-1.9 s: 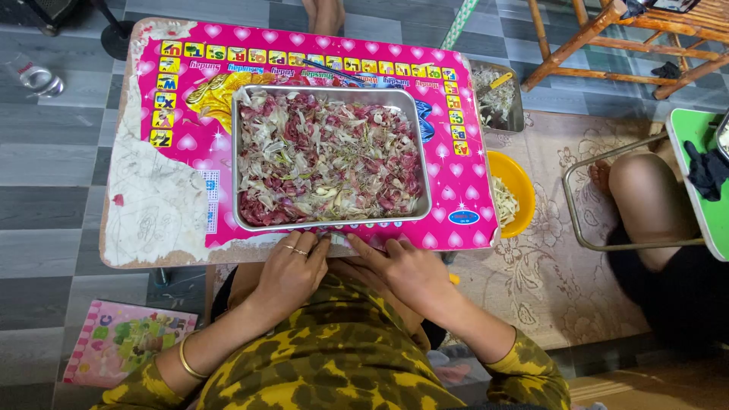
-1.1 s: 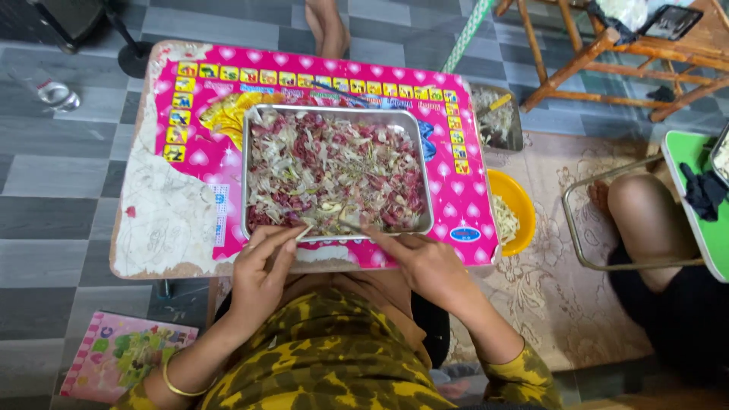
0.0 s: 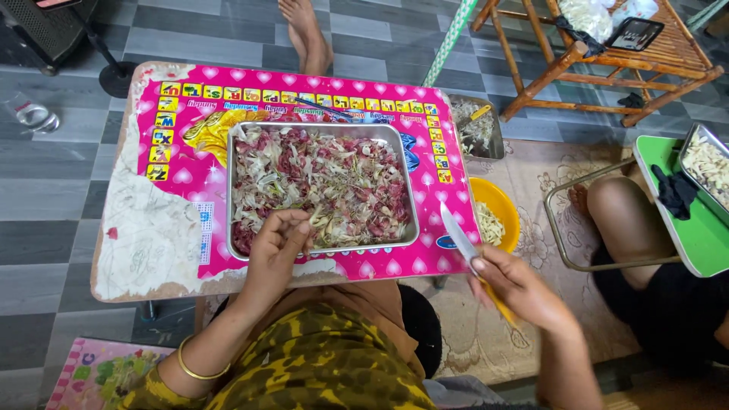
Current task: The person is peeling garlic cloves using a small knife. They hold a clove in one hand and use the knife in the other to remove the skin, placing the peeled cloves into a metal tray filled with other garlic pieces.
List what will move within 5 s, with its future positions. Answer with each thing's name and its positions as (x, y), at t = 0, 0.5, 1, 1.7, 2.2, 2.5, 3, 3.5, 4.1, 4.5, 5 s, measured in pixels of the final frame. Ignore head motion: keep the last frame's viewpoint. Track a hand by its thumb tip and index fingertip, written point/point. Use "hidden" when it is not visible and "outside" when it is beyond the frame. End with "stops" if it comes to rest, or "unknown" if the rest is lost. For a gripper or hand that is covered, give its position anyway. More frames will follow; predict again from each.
small knife with yellow handle: (476, 264) (378, 263) (347, 267) (323, 235) (296, 225) (340, 200) (296, 218) (284, 213) (284, 208) (278, 210) (315, 200)
slender garlic clove: (310, 221) (363, 229) (332, 226) (317, 220) (304, 216) (296, 213) (287, 220) hidden hidden hidden (293, 199)
left hand: (302, 226)/(305, 217) (346, 239)/(345, 229) (328, 231)/(334, 218) (298, 226)/(301, 212) (292, 223)/(291, 215) (298, 221)/(296, 210) (285, 218)/(287, 203) (280, 219)/(278, 209) (283, 219)/(282, 201) (282, 218)/(279, 205) (288, 205)/(292, 187)
right hand: (475, 267)/(462, 275) (366, 233)/(363, 225) (336, 230)/(345, 224) (331, 253)/(327, 209) (313, 243)/(292, 211) (341, 216)/(327, 186) (306, 235)/(284, 193) (311, 235)/(291, 204) (303, 225)/(284, 184) (305, 233)/(286, 202) (331, 210)/(320, 176)

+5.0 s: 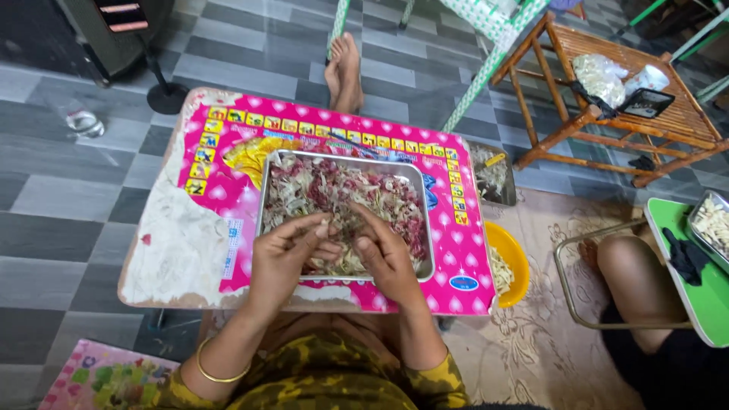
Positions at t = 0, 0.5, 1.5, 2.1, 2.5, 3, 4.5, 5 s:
small knife with yellow handle: (347, 228) (327, 236) (365, 224) (325, 239) (385, 226) (325, 243) (367, 221) (352, 237)
left hand: (323, 230)/(328, 214) (323, 234)/(334, 232) (325, 240)/(326, 226) (316, 241)/(321, 229) (319, 241)/(320, 225) (320, 238)/(326, 228) (325, 231)/(333, 217) (336, 230)/(343, 216)
right hand: (362, 238)/(355, 206) (349, 254)/(335, 227) (366, 243)/(376, 214) (337, 257)/(323, 223) (392, 221)/(373, 219) (338, 260)/(324, 221) (375, 229)/(364, 204) (364, 257)/(357, 226)

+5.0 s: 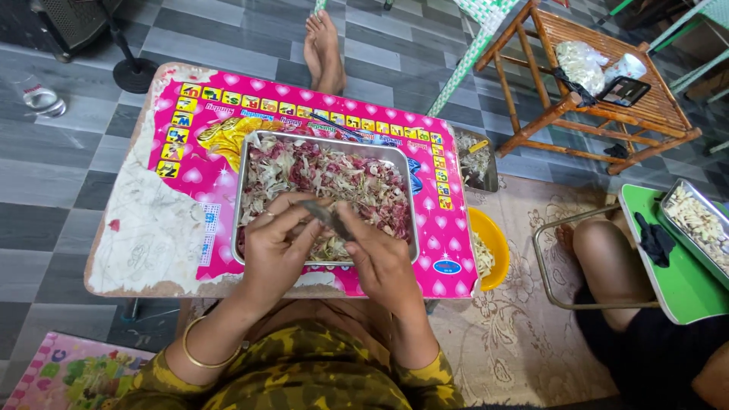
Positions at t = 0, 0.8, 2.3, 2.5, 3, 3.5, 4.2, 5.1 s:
small knife with yellow handle: (336, 224) (327, 209) (330, 199) (329, 199) (318, 193) (326, 193) (325, 219) (354, 209)
slender garlic clove: (319, 221) (323, 217) (321, 200) (320, 201) (318, 204) (321, 199) (312, 217) (328, 198)
left hand: (319, 217)/(327, 203) (317, 216)/(323, 202) (315, 200)/(325, 183) (316, 199)/(326, 185) (310, 203)/(319, 188) (322, 197)/(328, 189) (311, 220)/(325, 207) (324, 207)/(337, 186)
right hand: (348, 245)/(342, 213) (344, 232)/(330, 199) (340, 214)/(333, 176) (338, 219)/(331, 181) (334, 220)/(325, 186) (340, 219)/(334, 187) (336, 241)/(331, 203) (366, 232)/(361, 198)

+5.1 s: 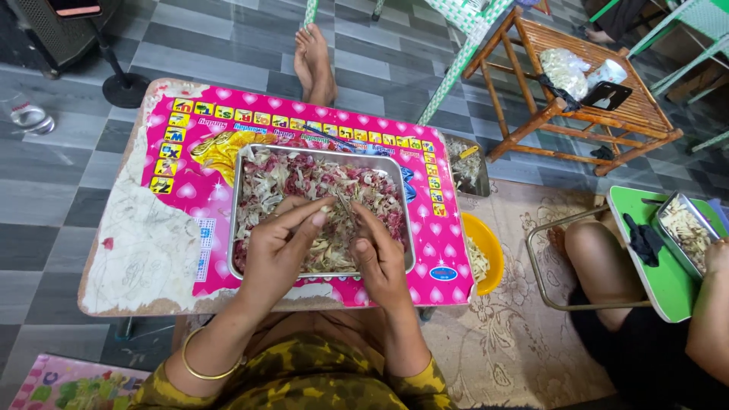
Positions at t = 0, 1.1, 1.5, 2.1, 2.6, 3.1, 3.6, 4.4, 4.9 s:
small knife with yellow handle: (351, 220) (332, 233) (325, 221) (360, 211) (334, 231) (335, 221) (332, 230) (331, 231) (353, 225)
slender garlic clove: (325, 211) (321, 234) (325, 233) (328, 216) (324, 232) (333, 232) (325, 229) (325, 224) (325, 220)
left hand: (321, 219)/(334, 199) (321, 227)/(328, 219) (324, 229)/(329, 218) (328, 224)/(330, 208) (325, 229)/(329, 214) (327, 230)/(331, 216) (318, 231)/(324, 218) stops
right hand: (363, 242)/(357, 208) (339, 253)/(343, 217) (335, 246)/(332, 210) (365, 243)/(366, 203) (342, 249)/(336, 213) (347, 247)/(341, 216) (346, 257)/(336, 225) (341, 250)/(332, 215) (360, 252)/(357, 212)

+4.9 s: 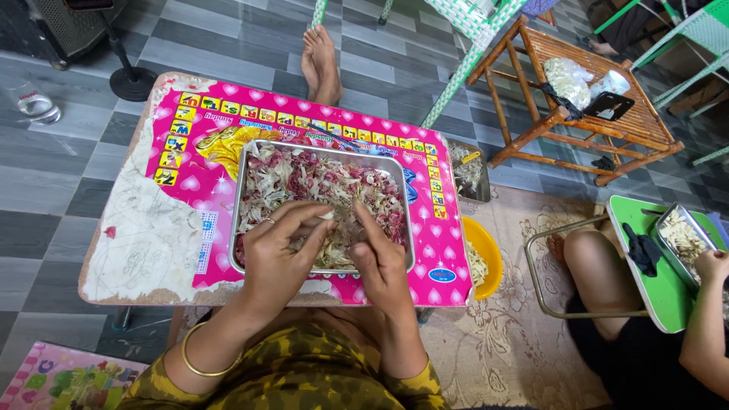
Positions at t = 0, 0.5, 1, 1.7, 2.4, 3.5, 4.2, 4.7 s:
small knife with yellow handle: (355, 222) (335, 232) (363, 216) (330, 227) (340, 237) (364, 211) (336, 229) (342, 229)
slender garlic clove: (328, 215) (327, 217) (327, 219) (323, 223) (319, 227) (324, 219) (328, 227) (331, 233)
left hand: (322, 223)/(326, 212) (321, 229)/(330, 216) (324, 222)/(329, 210) (320, 226)/(324, 217) (315, 228)/(325, 212) (321, 227)/(325, 212) (322, 232)/(327, 216) (337, 231)/(335, 227)
right hand: (362, 249)/(360, 209) (342, 248)/(336, 215) (370, 222)/(359, 219) (341, 248)/(335, 217) (350, 260)/(354, 220) (366, 223)/(360, 186) (346, 250)/(339, 219) (353, 250)/(344, 226)

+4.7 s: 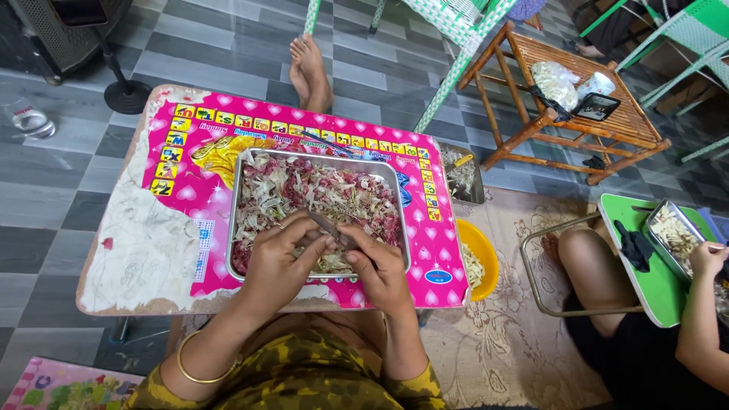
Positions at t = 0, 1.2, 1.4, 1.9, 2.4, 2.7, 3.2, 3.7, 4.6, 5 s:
small knife with yellow handle: (337, 233) (331, 230) (333, 229) (353, 224) (328, 228) (326, 227) (354, 224) (370, 235) (515, 265) (500, 266)
slender garlic clove: (327, 237) (325, 233) (327, 232) (327, 218) (317, 229) (320, 230) (322, 219) (332, 220) hidden hidden
left hand: (332, 234)/(330, 231) (318, 236)/(320, 222) (321, 233)/(323, 219) (323, 225)/(329, 215) (315, 225)/(327, 209) (315, 227)/(328, 210) (314, 222)/(326, 202) (326, 216)/(325, 207) (299, 230)/(303, 221) (315, 248)/(314, 249)
right hand: (349, 253)/(340, 230) (340, 253)/(334, 218) (339, 250)/(335, 218) (357, 232)/(348, 223) (337, 246)/(328, 213) (339, 243)/(333, 210) (359, 225)/(364, 178) (357, 238)/(339, 232) (510, 254)/(511, 245) (487, 256)/(477, 250)

